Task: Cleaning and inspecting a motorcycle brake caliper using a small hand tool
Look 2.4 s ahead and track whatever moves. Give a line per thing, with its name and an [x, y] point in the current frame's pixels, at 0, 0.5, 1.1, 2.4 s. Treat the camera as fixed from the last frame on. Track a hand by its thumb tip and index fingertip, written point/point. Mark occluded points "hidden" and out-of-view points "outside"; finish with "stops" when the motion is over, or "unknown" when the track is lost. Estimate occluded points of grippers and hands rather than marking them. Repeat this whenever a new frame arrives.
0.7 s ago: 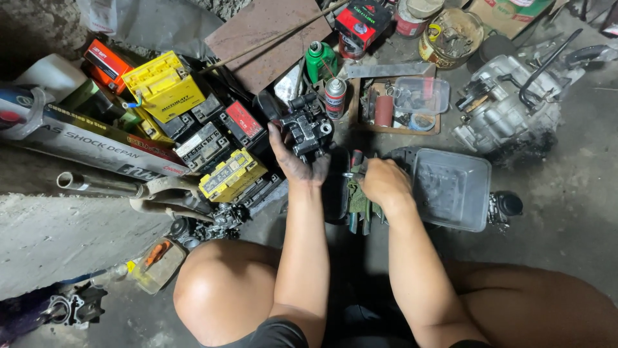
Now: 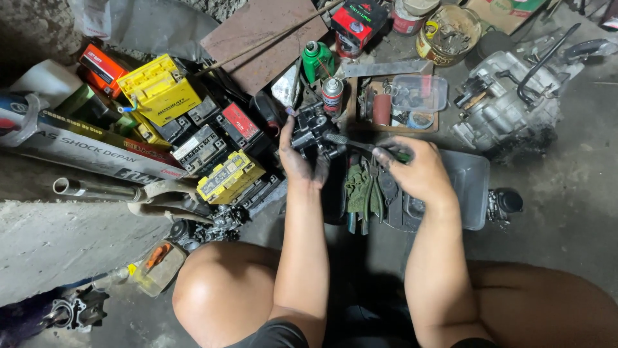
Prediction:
black motorcycle brake caliper: [316, 131] [323, 137] [323, 138] [328, 139]
left hand: [289, 111]/[304, 110] [300, 117]/[314, 116] [299, 116]/[308, 114] [306, 121]/[320, 112]

